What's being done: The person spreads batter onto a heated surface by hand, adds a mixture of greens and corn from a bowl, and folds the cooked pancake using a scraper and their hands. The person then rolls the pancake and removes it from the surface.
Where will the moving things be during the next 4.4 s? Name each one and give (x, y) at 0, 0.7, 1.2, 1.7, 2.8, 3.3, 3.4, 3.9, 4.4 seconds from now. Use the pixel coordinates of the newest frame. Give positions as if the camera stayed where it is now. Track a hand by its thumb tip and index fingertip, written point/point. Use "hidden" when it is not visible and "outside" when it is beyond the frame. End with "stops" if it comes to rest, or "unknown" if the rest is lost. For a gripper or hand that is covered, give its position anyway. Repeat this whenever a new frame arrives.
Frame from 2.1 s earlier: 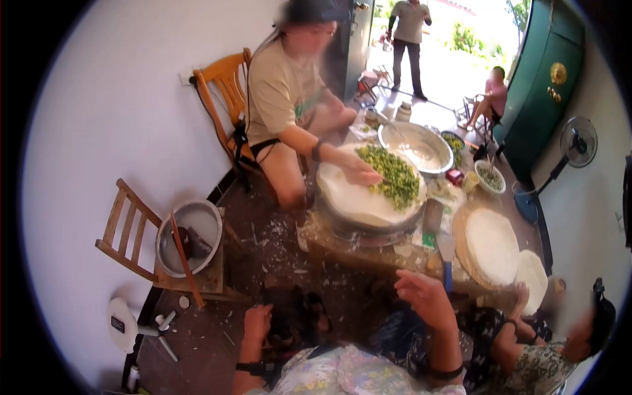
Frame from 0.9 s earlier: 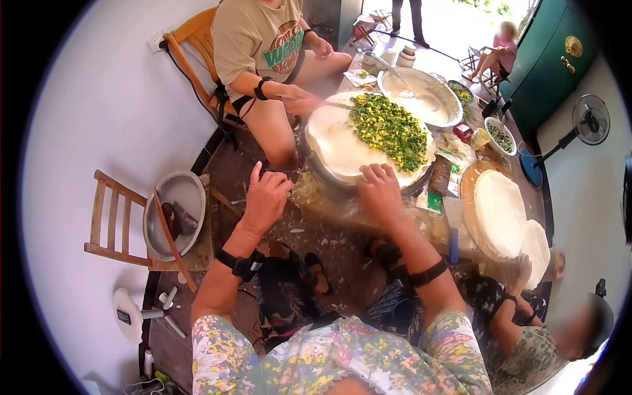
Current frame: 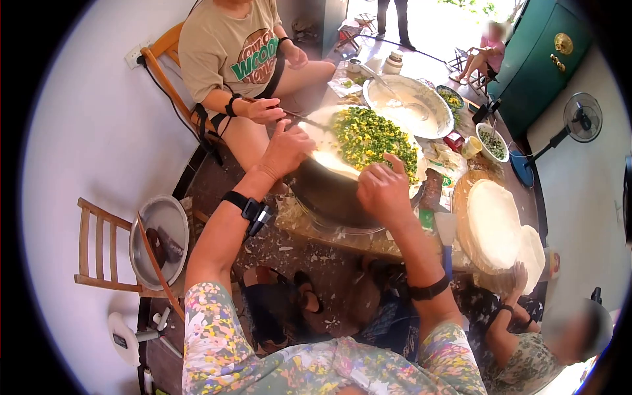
large pancake with greens and corn filling: (363, 144) (372, 146) (375, 138) (392, 132) (387, 134) (404, 145) stops
metal scraper with blue handle: (446, 237) (446, 237) (446, 237) (446, 237) (446, 237) (446, 237) (446, 237) (444, 231) (459, 218)
left hand: (302, 153)/(310, 148) (308, 147)/(313, 147) (311, 128)/(315, 125) (375, 91)/(384, 73) (370, 129)/(365, 109) (374, 82)/(384, 55) (376, 52)/outside (169, 278)/(155, 267) (318, 265)/(322, 246)
right hand: (365, 180)/(366, 184) (362, 187)/(363, 191) (375, 162)/(380, 170) (424, 131)/(423, 134) (381, 178)/(396, 146) (454, 137)/(459, 116) (514, 138)/(505, 130) (446, 246)/(456, 233) (455, 248)/(463, 230)

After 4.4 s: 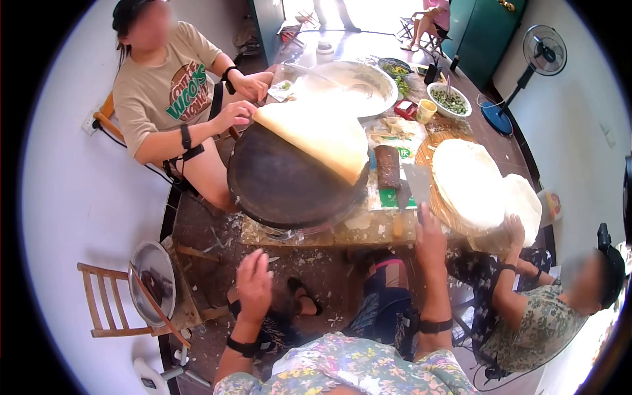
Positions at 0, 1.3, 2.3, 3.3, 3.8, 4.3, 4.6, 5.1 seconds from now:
metal scraper with blue handle: (420, 190) (355, 136) (359, 139) (369, 158) (374, 167) (348, 177) (349, 178) (384, 211)
left hand: (269, 273)/(265, 255) (264, 295)/(262, 284) (255, 294)/(252, 285) (243, 315)/(240, 305) (242, 323)/(238, 315) (243, 322)/(241, 314) (242, 319)/(240, 311) (241, 329)/(238, 321)
right hand: (418, 223)/(422, 202) (378, 161)/(375, 148) (378, 163)/(375, 153) (385, 183)/(382, 168) (389, 190)/(392, 166) (381, 194)/(379, 175) (373, 193)/(372, 178) (379, 204)/(383, 192)

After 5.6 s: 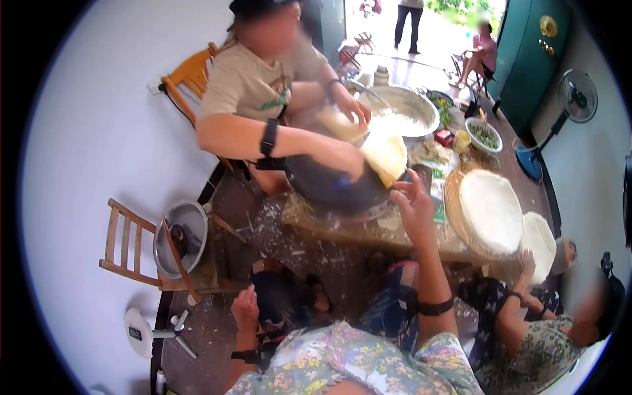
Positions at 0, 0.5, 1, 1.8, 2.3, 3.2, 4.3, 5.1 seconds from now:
left hand: (254, 296)/(253, 289) (252, 293)/(252, 285) (251, 292)/(251, 284) (253, 288)/(254, 278) (259, 284)/(260, 274) (261, 283)/(262, 272) (251, 301)/(251, 291) (248, 303)/(247, 295)
right hand: (395, 193)/(409, 171) (433, 247)/(441, 231) (435, 250)/(443, 234) (429, 210)/(431, 200) (426, 207)/(428, 198) (433, 219)/(436, 210) (428, 264)/(432, 253) (401, 266)/(403, 253)

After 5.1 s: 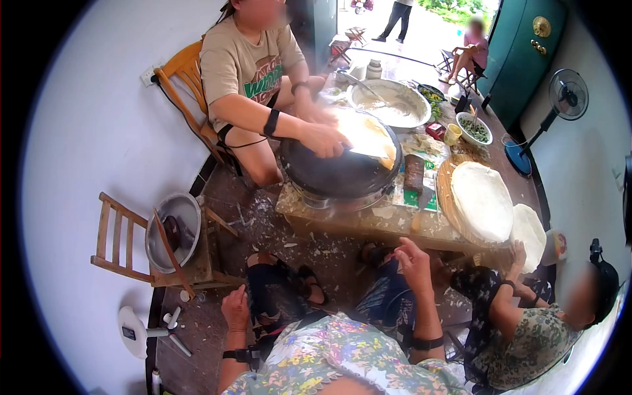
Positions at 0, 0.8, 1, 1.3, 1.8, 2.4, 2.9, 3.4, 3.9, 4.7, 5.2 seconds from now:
large pancake with greens and corn filling: (362, 135) (362, 135) (362, 135) (362, 135) (362, 135) (362, 135) (362, 135) (362, 135) (362, 135) (362, 135) (338, 153)
left hand: (244, 295)/(243, 287) (244, 296)/(244, 287) (245, 296)/(244, 287) (245, 299)/(244, 290) (244, 303)/(242, 294) (251, 302)/(250, 294) (256, 303)/(254, 296) (257, 302)/(255, 295) (258, 301)/(254, 296) (288, 182)/(283, 177) (290, 173)/(288, 173)
right hand: (398, 252)/(400, 240) (396, 255)/(398, 242) (398, 258)/(400, 245) (401, 262)/(402, 249) (399, 265)/(403, 252) (400, 267)/(403, 254) (397, 269)/(400, 257) (394, 275)/(395, 263) stops

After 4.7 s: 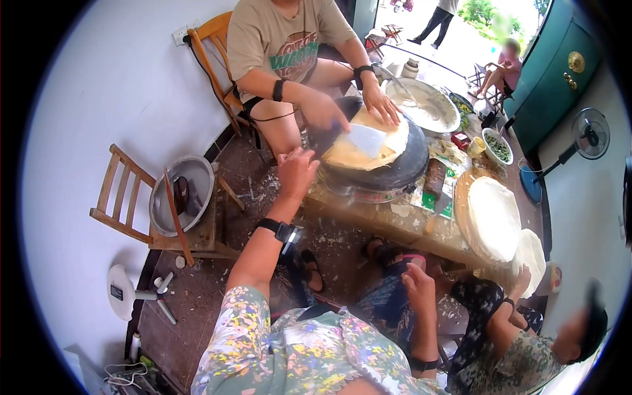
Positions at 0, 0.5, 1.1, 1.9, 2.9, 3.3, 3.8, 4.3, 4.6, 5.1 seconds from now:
large pancake with greens and corn filling: (369, 140) (369, 141) (374, 137) (401, 143) stops
metal scraper with blue handle: (362, 138) (362, 138) (362, 138) (362, 138) (362, 138) (362, 138) (362, 138) (317, 191) (317, 194) (371, 249)
left hand: (316, 161)/(312, 156) (318, 153)/(316, 153) (319, 152)/(319, 154) (368, 217)/(364, 219) (303, 267)/(305, 260) (284, 255)/(284, 247) (277, 237)/(277, 229) (309, 203)/(304, 205) (305, 215)/(302, 214) (323, 267)/(324, 267)
right hand: (405, 276)/(408, 265) (406, 272)/(408, 262) (406, 273)/(409, 263) (405, 276)/(407, 265) (395, 280)/(396, 269) (392, 282)/(393, 270) (391, 281)/(392, 269) (395, 279)/(395, 268) (392, 268)/(393, 257) (383, 253)/(371, 234)

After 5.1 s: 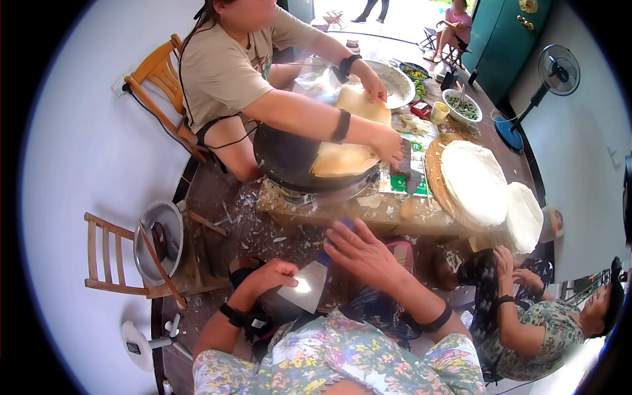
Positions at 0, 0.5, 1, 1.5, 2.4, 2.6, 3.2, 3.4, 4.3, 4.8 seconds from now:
large pancake with greens and corn filling: (354, 133) (354, 133) (354, 133) (354, 133) (297, 138) (298, 139) (300, 138) (301, 138) (322, 134) (316, 140)
metal scraper with blue handle: (310, 278) (398, 227) (414, 180) (411, 183) (397, 174) stops
left hand: (296, 285)/(298, 284) (296, 218)/(307, 224) (268, 248)/(277, 249) (259, 250)/(263, 248) (256, 266)/(251, 258) (257, 263)/(251, 256) (245, 247)/(238, 238) (246, 232)/(239, 222) (266, 221)/(261, 212) (264, 224)/(257, 212)
right hand: (349, 260)/(330, 244) (433, 243)/(437, 230) (428, 205)/(434, 200) (422, 211)/(430, 205) (318, 163)/(318, 141) (318, 166)/(319, 144) (316, 140)/(314, 118) (317, 140)/(313, 124) (319, 141)/(327, 117) (268, 148)/(272, 125)

